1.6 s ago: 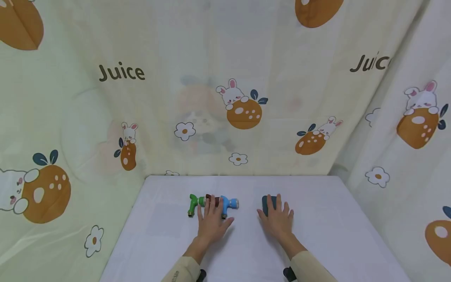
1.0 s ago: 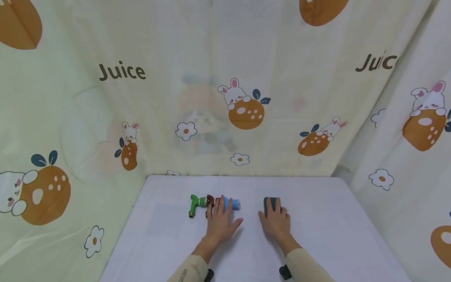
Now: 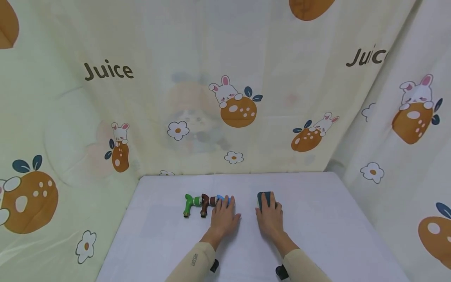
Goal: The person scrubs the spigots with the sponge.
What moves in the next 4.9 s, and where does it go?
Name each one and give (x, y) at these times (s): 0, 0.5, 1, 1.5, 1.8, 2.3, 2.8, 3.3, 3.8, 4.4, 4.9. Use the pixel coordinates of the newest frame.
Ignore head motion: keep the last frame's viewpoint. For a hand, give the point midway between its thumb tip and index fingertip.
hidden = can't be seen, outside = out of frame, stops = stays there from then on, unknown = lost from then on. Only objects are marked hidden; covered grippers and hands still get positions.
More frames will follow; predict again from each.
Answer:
blue spigot: (223, 200) (227, 205) (229, 208) (230, 208) (228, 205) (228, 210) (230, 212) (230, 213) (233, 213) (231, 214) (235, 213)
yellow and dark green sponge: (265, 201) (262, 200) (255, 197) (242, 204) (234, 201) (228, 197) (230, 196) (234, 194) (237, 193) (236, 193) (240, 192)
left hand: (243, 203) (243, 206) (241, 207) (234, 192) (232, 192) (232, 192) (235, 195) (236, 198) (238, 200) (237, 201) (241, 202)
right hand: (266, 199) (263, 198) (260, 197) (249, 198) (241, 196) (234, 195) (234, 193) (237, 192) (240, 191) (238, 190) (243, 189)

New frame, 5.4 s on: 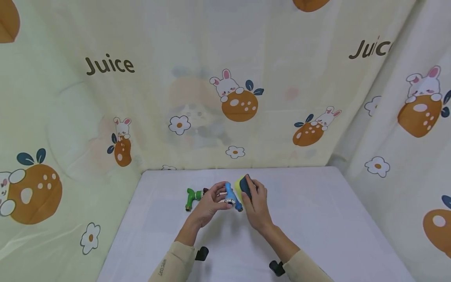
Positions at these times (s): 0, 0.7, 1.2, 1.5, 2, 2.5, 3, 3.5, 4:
blue spigot: (233, 197) (226, 189) (227, 194) (230, 195) (233, 196) (228, 191) (220, 186) stops
yellow and dark green sponge: (243, 188) (236, 194) (235, 192) (237, 190) (242, 193) (253, 195) (233, 194) (235, 195) (237, 197)
left hand: (238, 192) (237, 189) (238, 191) (239, 192) (241, 192) (234, 188) (228, 183) stops
right hand: (250, 183) (241, 187) (240, 184) (244, 182) (249, 187) (259, 186) (240, 190) stops

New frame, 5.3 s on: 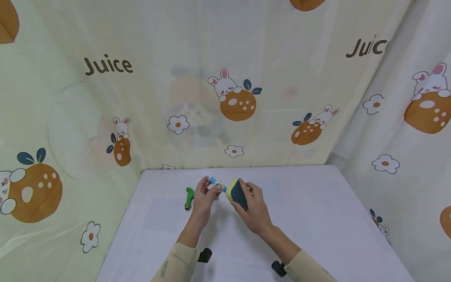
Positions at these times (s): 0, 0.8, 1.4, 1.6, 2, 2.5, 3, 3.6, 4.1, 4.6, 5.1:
blue spigot: (217, 186) (221, 198) (223, 200) (224, 200) (222, 199) (223, 198) (225, 199) (225, 198) (222, 194) (219, 191) (210, 183)
yellow and dark green sponge: (237, 193) (233, 193) (236, 195) (237, 196) (237, 195) (237, 196) (239, 195) (241, 187) (243, 180) (236, 177) (224, 187)
left hand: (223, 179) (235, 190) (236, 193) (236, 194) (235, 193) (233, 193) (235, 193) (232, 192) (227, 185) (222, 181) (214, 180)
right hand: (242, 190) (238, 193) (240, 195) (240, 195) (240, 195) (240, 195) (243, 194) (245, 187) (247, 179) (241, 177) (230, 185)

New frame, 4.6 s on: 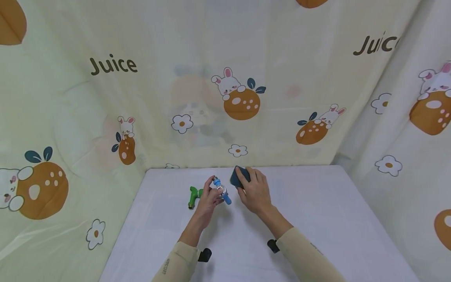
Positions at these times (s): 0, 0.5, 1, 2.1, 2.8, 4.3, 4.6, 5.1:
blue spigot: (222, 190) (213, 183) (212, 182) (212, 184) (217, 180) (223, 193) (223, 193) (219, 186)
yellow and dark green sponge: (240, 177) (228, 186) (226, 190) (234, 188) (222, 191) (237, 183) (237, 183) (232, 190)
left hand: (225, 180) (218, 179) (219, 179) (213, 177) (223, 178) (231, 184) stops
right hand: (244, 177) (233, 184) (230, 187) (240, 185) (230, 188) (242, 179) (242, 179) (237, 186)

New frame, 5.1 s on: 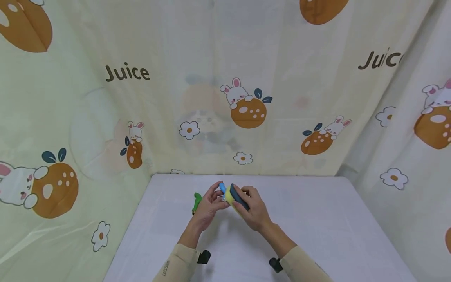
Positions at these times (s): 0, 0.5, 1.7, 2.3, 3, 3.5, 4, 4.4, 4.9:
blue spigot: (224, 193) (227, 194) (228, 192) (225, 188) (222, 188) (222, 191) (227, 197) (228, 199) (232, 200)
yellow and dark green sponge: (237, 197) (239, 194) (251, 194) (237, 192) (234, 190) (233, 187) (235, 188) (235, 188) (240, 185)
left hand: (233, 190) (234, 191) (230, 186) (224, 179) (222, 180) (227, 182) (230, 185) (231, 187) (233, 189)
right hand: (242, 193) (244, 190) (256, 185) (243, 185) (240, 185) (238, 187) (238, 188) (238, 189) (241, 185)

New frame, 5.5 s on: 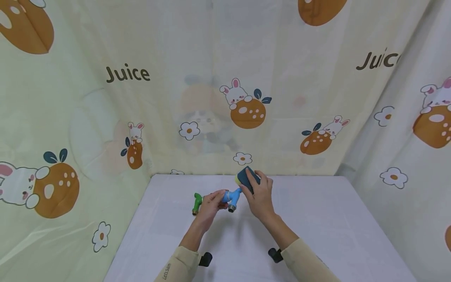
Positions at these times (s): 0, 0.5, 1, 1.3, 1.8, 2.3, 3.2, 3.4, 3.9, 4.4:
blue spigot: (233, 197) (224, 189) (223, 192) (224, 193) (225, 194) (225, 197) (225, 194) (225, 194) (229, 191) (230, 192)
yellow and dark green sponge: (247, 179) (232, 194) (234, 194) (235, 194) (236, 193) (237, 191) (239, 191) (240, 190) stops
right hand: (249, 176) (240, 192) (239, 193) (239, 194) (240, 193) (242, 191) (244, 189) (244, 188) (248, 186) (248, 182)

